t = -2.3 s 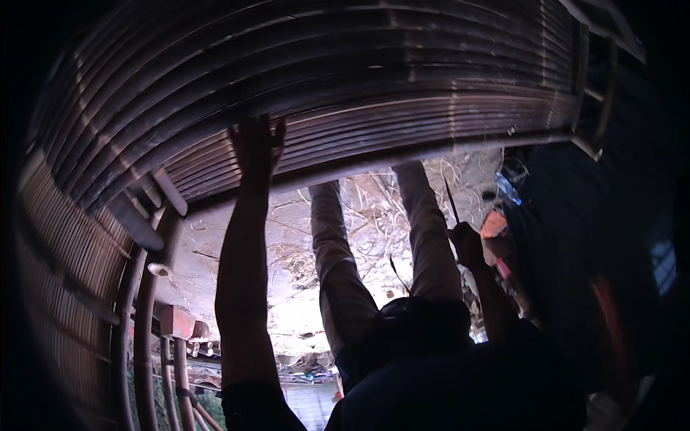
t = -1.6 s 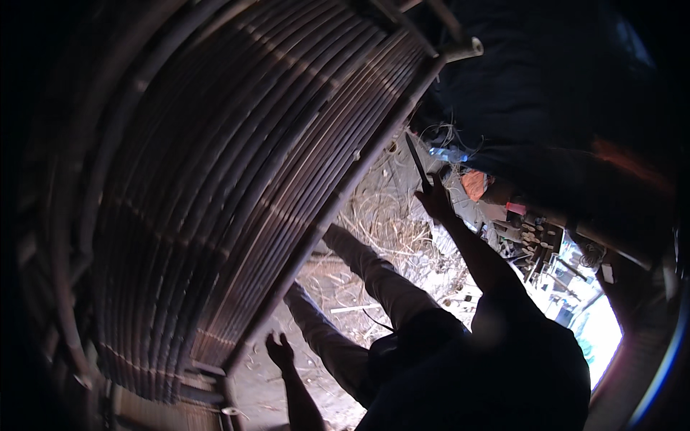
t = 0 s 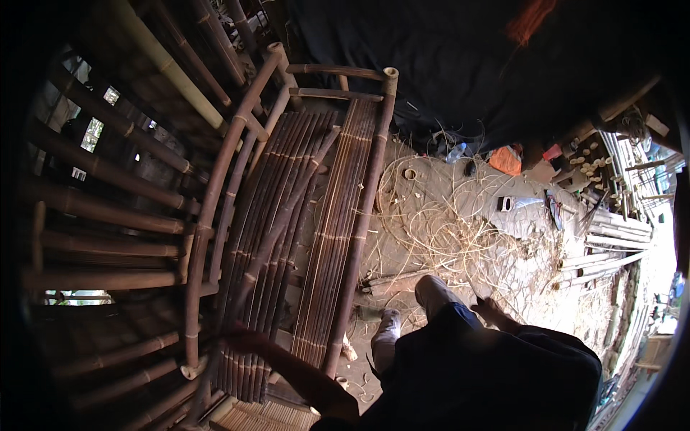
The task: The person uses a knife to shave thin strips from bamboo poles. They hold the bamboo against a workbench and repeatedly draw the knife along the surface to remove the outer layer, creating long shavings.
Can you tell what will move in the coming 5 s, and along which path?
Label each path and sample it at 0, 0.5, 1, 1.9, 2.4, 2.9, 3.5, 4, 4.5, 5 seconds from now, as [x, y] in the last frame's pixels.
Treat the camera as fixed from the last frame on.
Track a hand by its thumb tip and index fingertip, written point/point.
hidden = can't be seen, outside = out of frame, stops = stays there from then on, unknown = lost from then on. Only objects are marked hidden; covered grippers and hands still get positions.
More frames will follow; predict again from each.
long knife with black handle: [477, 295] [484, 286] [513, 285] [460, 345] [439, 332] [436, 326] [400, 397] [395, 349] [395, 352] [401, 320]
long split bamboo slat: [270, 239] [343, 371] [492, 365] outside outside outside [410, 392] [386, 395] [381, 385] [378, 375]
left hand: [230, 322]/[220, 334] outside [482, 388]/[476, 389] outside outside outside outside unknown
right hand: [470, 308]/[478, 309] [485, 301]/[488, 296] [512, 298]/[512, 301] [481, 359]/[484, 341] [460, 347]/[464, 334] [455, 332]/[458, 325] [433, 386]/[423, 377] [420, 350]/[417, 343] [421, 345]/[411, 339] [421, 322]/[417, 315]

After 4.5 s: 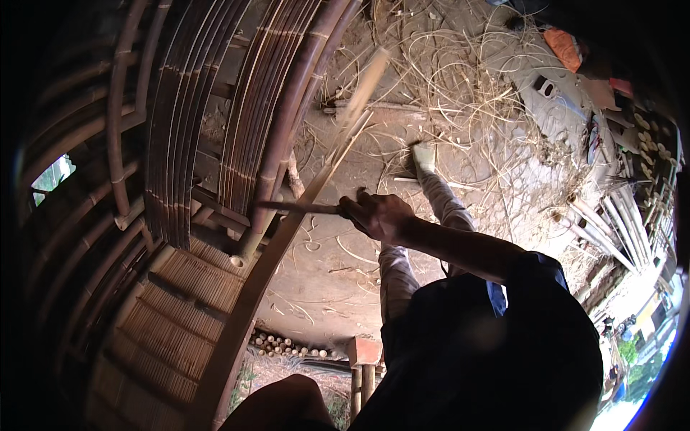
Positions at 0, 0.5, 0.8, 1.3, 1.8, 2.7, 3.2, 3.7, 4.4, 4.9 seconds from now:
long knife with black handle: [315, 208] [349, 159] [352, 147] [345, 169] [351, 136] [366, 132] [387, 124] [439, 159] [490, 123] [503, 153]
long split bamboo slat: [270, 259] [286, 234] [290, 226] [296, 221] [300, 211] [309, 206] [309, 197] [272, 247] hidden hidden
right hand: [356, 209]/[345, 195] [376, 172]/[374, 160] [374, 164]/[371, 157] [366, 166]/[358, 158] [373, 151]/[370, 143] [388, 139]/[384, 131] [400, 128]/[400, 129] [452, 181]/[456, 175] [488, 177]/[497, 174] [500, 192]/[505, 196]

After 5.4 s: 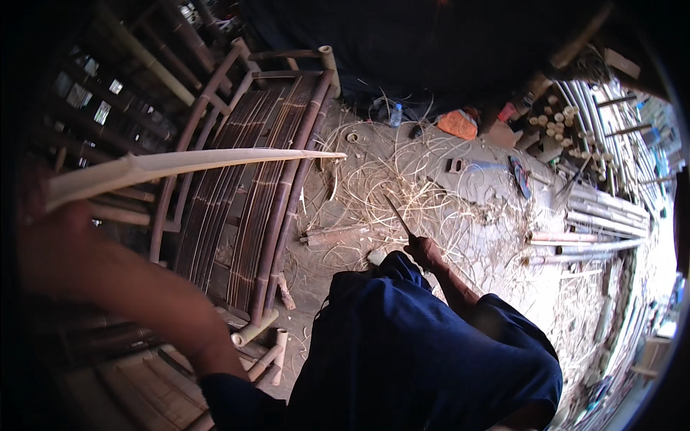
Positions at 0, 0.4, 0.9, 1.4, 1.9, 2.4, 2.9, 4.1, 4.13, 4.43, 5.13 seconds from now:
long knife with black handle: [403, 223] [402, 228] [384, 209] [273, 145] [303, 82] [295, 153] [330, 192] [387, 396] [414, 385] [540, 291] [609, 247]
long split bamboo slat: [178, 163] [191, 194] [166, 222] [105, 237] [118, 150] [110, 211] [118, 281] [355, 394] [377, 391] [523, 306] [606, 253]
right hand: [406, 248]/[411, 248] [405, 255]/[411, 255] [386, 245]/[392, 237] [317, 231]/[324, 170] [325, 185]/[353, 129] [322, 195]/[338, 173] [344, 216]/[347, 207] [405, 391]/[460, 413] [415, 386]/[476, 403] [503, 339]/[561, 302] [571, 307]/[608, 256]

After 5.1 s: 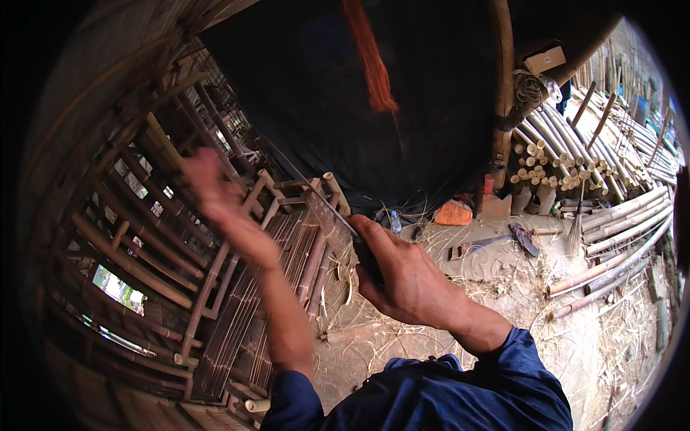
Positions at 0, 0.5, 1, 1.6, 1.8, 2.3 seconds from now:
long knife with black handle: [332, 210] [332, 215] [324, 232] [310, 290] [309, 299] [314, 280]
long split bamboo slat: [322, 213] [313, 210] [312, 216] [306, 262] [308, 265] [247, 261]
left hand: [209, 203]/[191, 159] [313, 45]/outside [255, 127]/[268, 118] [276, 255]/[258, 260] [277, 256]/[262, 267] [230, 250]/[221, 261]
right hand: [368, 272]/[358, 219] [369, 269]/[357, 213] [362, 284]/[358, 250] [351, 328]/[339, 304] [344, 337]/[333, 317] [335, 298]/[337, 292]

